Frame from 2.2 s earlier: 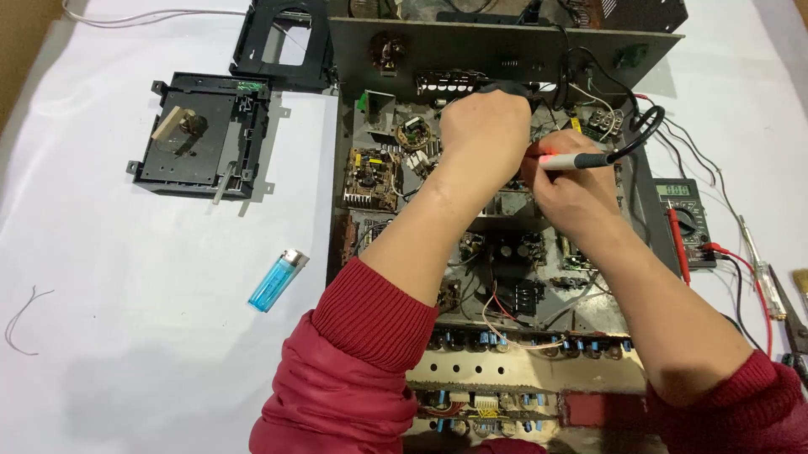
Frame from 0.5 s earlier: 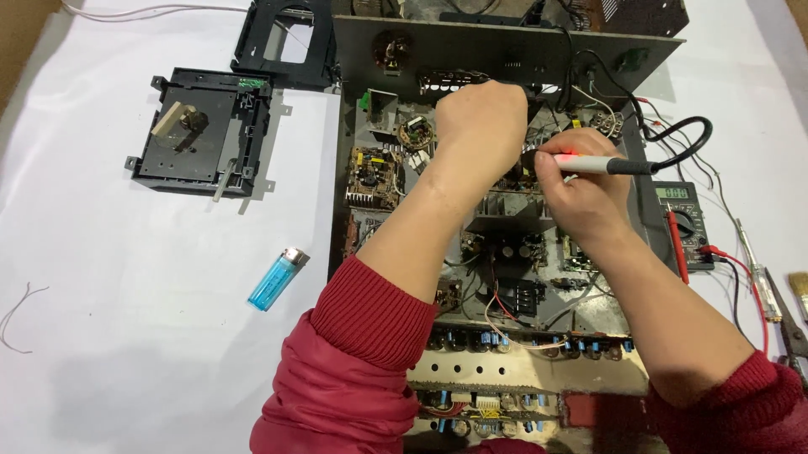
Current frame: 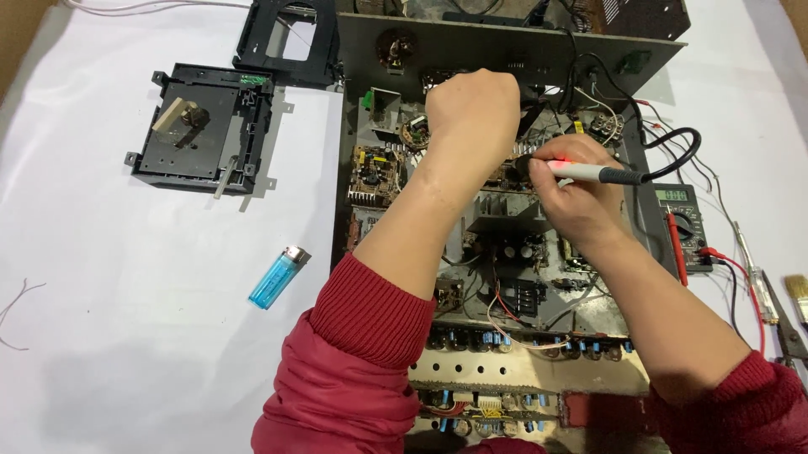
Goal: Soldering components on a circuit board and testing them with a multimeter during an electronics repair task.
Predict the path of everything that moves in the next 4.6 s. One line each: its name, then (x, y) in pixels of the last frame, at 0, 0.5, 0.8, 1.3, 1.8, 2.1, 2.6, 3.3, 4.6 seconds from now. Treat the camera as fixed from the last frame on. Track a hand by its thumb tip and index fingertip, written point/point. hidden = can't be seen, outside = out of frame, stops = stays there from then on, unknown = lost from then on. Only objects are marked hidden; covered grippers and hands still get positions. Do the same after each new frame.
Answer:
white and grey soldering iron: (571, 170) (548, 176) (542, 179) (537, 181) (558, 174) (559, 171) (551, 164) (546, 164) (541, 168)
left hand: (480, 134)/(495, 131) (475, 132)/(492, 132) (476, 132)/(493, 136) (479, 142)/(488, 137) (470, 116)/(483, 124) (458, 121)/(457, 138) (458, 132)/(455, 152) (460, 138)/(463, 156) (467, 143)/(467, 154)
right hand: (536, 155)/(537, 165) (523, 166)/(523, 167) (511, 171)/(507, 168) (515, 166)/(515, 174) (525, 168)/(527, 165) (525, 163)/(528, 158) (517, 160)/(522, 154) (513, 159)/(516, 152) (513, 164)/(512, 155)

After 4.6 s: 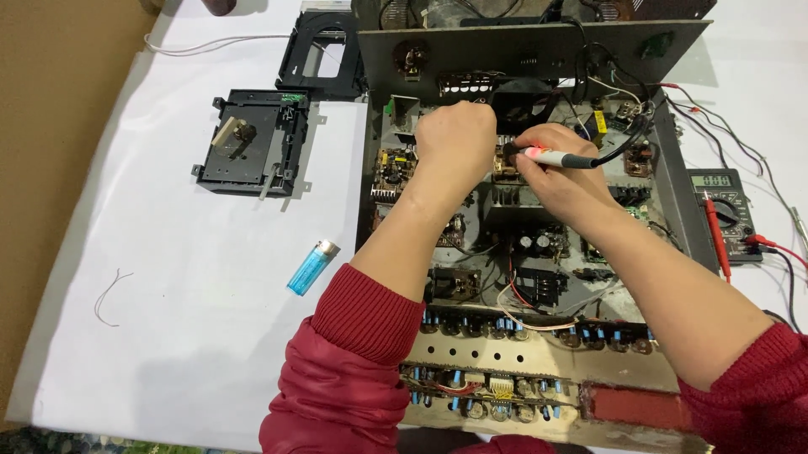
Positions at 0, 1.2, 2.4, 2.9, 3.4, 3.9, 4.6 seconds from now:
white and grey soldering iron: (544, 156) (557, 114) (479, 94) (473, 85) (476, 80) (532, 119) (521, 135)
left hand: (472, 138)/(472, 148) (416, 135)/(415, 145) (408, 139)/(413, 147) (407, 147)/(416, 151) (406, 149)/(415, 152) (401, 157)/(402, 165) (409, 156)/(414, 164)
right hand: (516, 155)/(515, 146) (511, 119)/(513, 114) (456, 110)/(461, 110) (453, 99)/(468, 113) (454, 95)/(470, 108) (493, 126)/(499, 134) (485, 142)/(492, 140)

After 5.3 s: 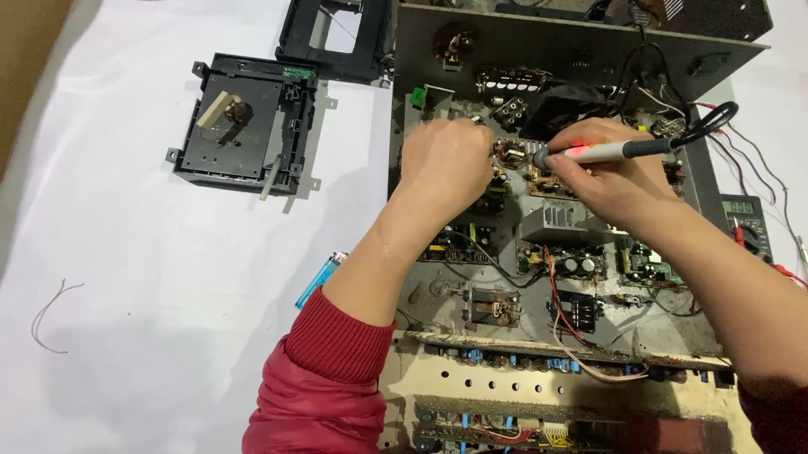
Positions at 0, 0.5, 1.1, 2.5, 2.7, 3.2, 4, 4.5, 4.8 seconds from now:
white and grey soldering iron: (591, 154) (589, 151) (649, 104) (573, 68) (570, 67) (572, 63) (520, 135) (523, 132) (546, 88)
solder wire on a small yellow spool: hidden hidden (414, 96) (412, 100) (413, 102) (413, 101) (414, 101) (409, 100) (379, 90)
left hand: (455, 161)/(463, 171) (459, 163)/(465, 172) (416, 90)/(415, 99) (412, 90)/(409, 105) (410, 90)/(407, 108) (409, 93)/(406, 111) (413, 101)/(411, 101) (408, 97)/(408, 96) (375, 89)/(378, 100)
right hand: (550, 157)/(550, 156) (547, 154)/(549, 158) (588, 107)/(582, 114) (522, 54)/(527, 44) (519, 56)/(523, 46) (520, 49)/(524, 44) (491, 109)/(484, 98) (486, 105)/(485, 98) (495, 69)/(497, 64)

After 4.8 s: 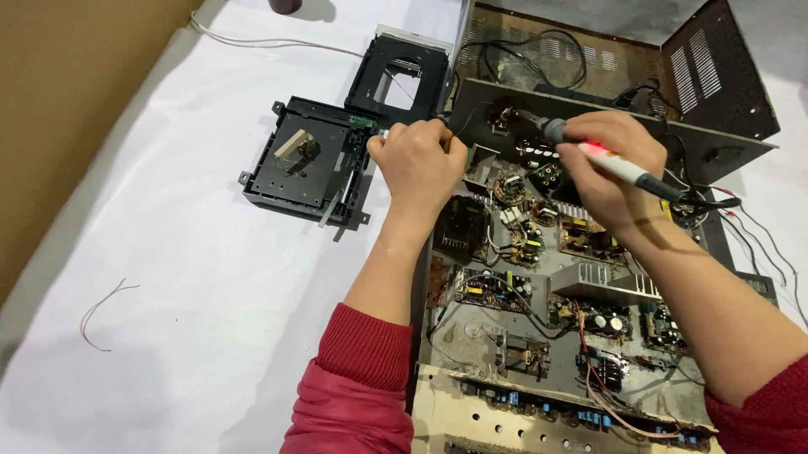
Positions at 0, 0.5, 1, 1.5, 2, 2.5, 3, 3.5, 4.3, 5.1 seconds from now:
white and grey soldering iron: (603, 160) (589, 158) (589, 157) (583, 157) (576, 164) (577, 167) (586, 174) (580, 172) (558, 185) (558, 188)
solder wire on a small yellow spool: (447, 144) (454, 146) (456, 147) (456, 148) (455, 149) (456, 149) (453, 151) (453, 151) (459, 155) (448, 149)
left hand: (444, 143)/(445, 152) (457, 146)/(457, 142) (458, 147)/(459, 142) (460, 147)/(459, 142) (460, 147)/(460, 143) (459, 148)/(459, 145) (456, 148)/(457, 146) (454, 149)/(456, 148) (459, 154)/(461, 151) (448, 150)/(451, 148)
right hand: (559, 140)/(562, 136) (544, 137)/(550, 129) (545, 136)/(549, 127) (538, 139)/(543, 129) (535, 143)/(539, 134) (536, 146)/(539, 137) (540, 156)/(545, 146) (536, 153)/(540, 145) (522, 166)/(524, 157) (521, 170)/(520, 159)

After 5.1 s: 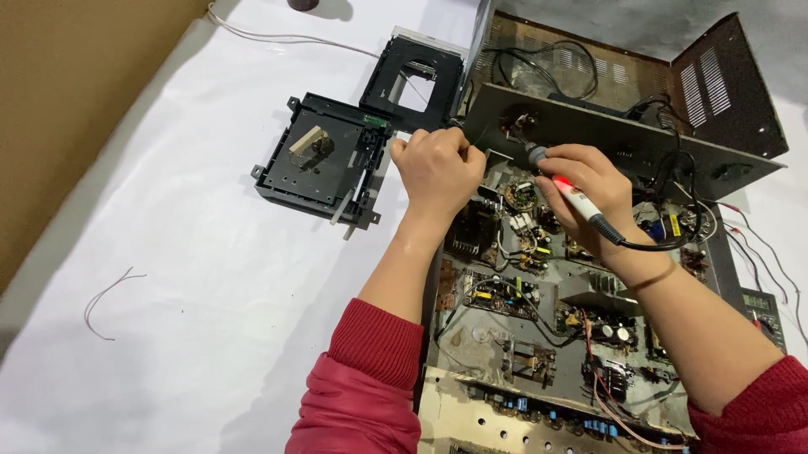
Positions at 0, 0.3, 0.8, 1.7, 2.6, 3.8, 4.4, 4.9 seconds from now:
white and grey soldering iron: (573, 195) (567, 190) (564, 189) (565, 190) (565, 189) (605, 218) (590, 223) (575, 236)
solder wire on a small yellow spool: (463, 153) (465, 153) (460, 152) (460, 152) (459, 152) (454, 227) (456, 231) (466, 237)
left hand: (463, 154)/(466, 152) (462, 154)/(466, 153) (459, 153)/(462, 151) (458, 153)/(462, 152) (459, 152)/(462, 150) (455, 216)/(457, 225) (456, 230)/(459, 230) (461, 237)/(466, 235)
right hand: (536, 176)/(537, 165) (533, 170)/(534, 161) (530, 170)/(532, 159) (528, 170)/(530, 160) (527, 169)/(529, 158) (561, 221)/(566, 213) (555, 234)/(558, 221) (547, 236)/(542, 226)

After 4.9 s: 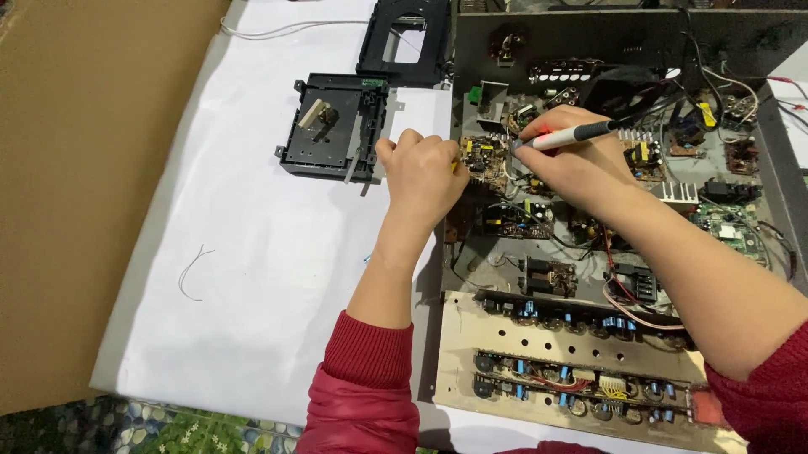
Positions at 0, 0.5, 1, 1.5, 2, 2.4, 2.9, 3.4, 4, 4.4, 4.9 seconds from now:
white and grey soldering iron: (552, 140) (547, 146) (545, 149) (547, 147) (548, 151) (545, 153) (544, 156) stops
right hand: (525, 147)/(518, 138) (523, 151)/(516, 142) (523, 153)/(515, 146) (518, 152)/(514, 145) (519, 158)/(515, 150) (516, 162)/(513, 153) (515, 160)/(510, 154) (514, 160)/(510, 157) stops

